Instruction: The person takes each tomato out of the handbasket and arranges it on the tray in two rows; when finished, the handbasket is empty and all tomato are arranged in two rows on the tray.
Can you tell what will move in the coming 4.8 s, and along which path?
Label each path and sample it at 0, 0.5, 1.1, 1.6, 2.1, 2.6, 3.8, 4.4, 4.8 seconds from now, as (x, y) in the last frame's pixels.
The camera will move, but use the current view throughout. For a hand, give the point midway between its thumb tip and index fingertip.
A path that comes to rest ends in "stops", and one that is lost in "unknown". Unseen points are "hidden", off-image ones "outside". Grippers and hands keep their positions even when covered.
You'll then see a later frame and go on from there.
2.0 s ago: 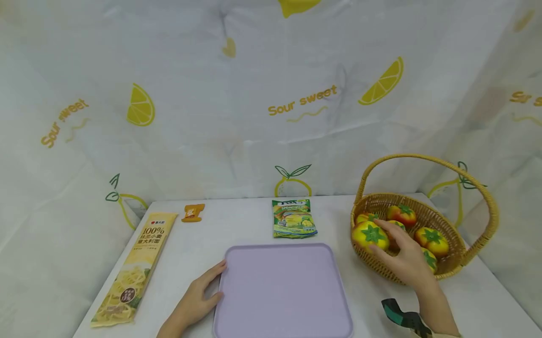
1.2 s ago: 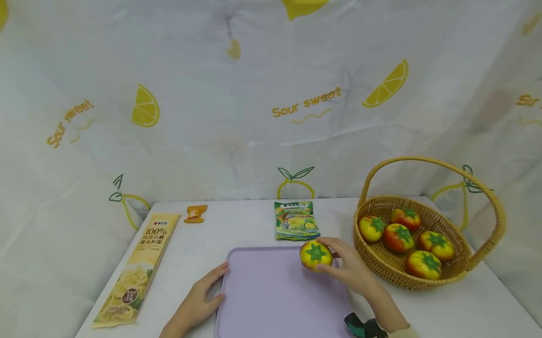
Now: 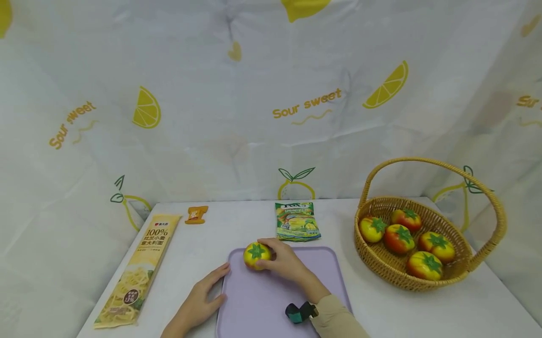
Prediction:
yellow-red tomato: (424, 267) (424, 267) (424, 267) (424, 267) (424, 267) (424, 267) (420, 265) (413, 250) (380, 245)
right hand: (262, 253) (260, 251) (263, 250) (290, 240) (354, 238) (415, 247) (423, 262) (416, 245) (384, 241)

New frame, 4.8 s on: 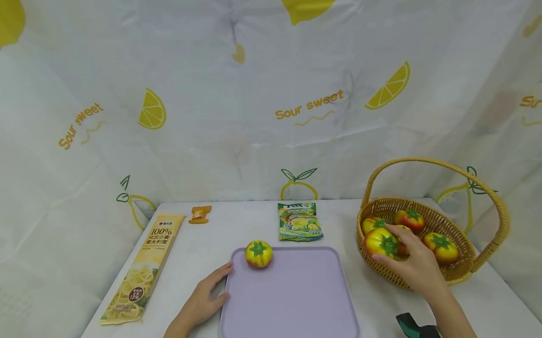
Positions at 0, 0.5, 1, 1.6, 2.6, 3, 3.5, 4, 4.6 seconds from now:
yellow-red tomato: (382, 244) (326, 249) (299, 252) (293, 253) stops
right hand: (387, 241) (328, 247) (300, 251) (293, 250) (315, 239) (362, 230) (409, 227) (410, 229) (409, 236)

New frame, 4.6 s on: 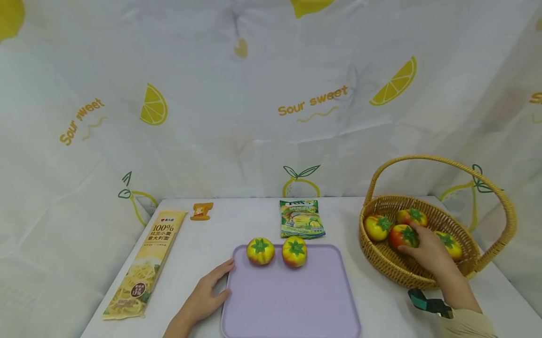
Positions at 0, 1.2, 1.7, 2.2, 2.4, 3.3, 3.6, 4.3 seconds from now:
yellow-red tomato: (403, 238) (393, 232) (371, 234) (337, 246) (330, 250) (323, 252) stops
right hand: (412, 235) (401, 230) (380, 233) (343, 244) (335, 248) (329, 249) (331, 249) (346, 240)

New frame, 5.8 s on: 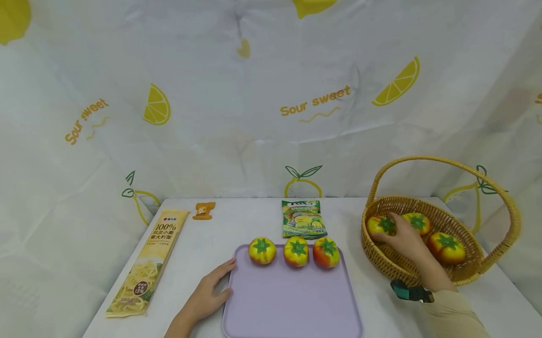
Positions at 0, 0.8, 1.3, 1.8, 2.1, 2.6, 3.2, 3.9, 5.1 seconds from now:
yellow-red tomato: (381, 226) (380, 227) (381, 227) (384, 221) (382, 219) (354, 232) (303, 264) (264, 282) hidden
right hand: (390, 224) (390, 226) (390, 226) (393, 217) (390, 217) (361, 232) (308, 264) (268, 281) unknown

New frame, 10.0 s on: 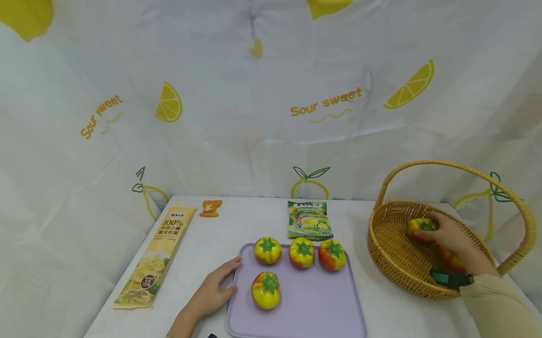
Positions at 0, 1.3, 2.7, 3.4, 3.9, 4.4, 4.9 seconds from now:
yellow-red tomato: (422, 229) (418, 218) (379, 242) (322, 279) (307, 286) (302, 293) (301, 293)
right hand: (430, 223) (422, 217) (385, 241) (326, 276) (309, 284) (304, 290) (304, 291)

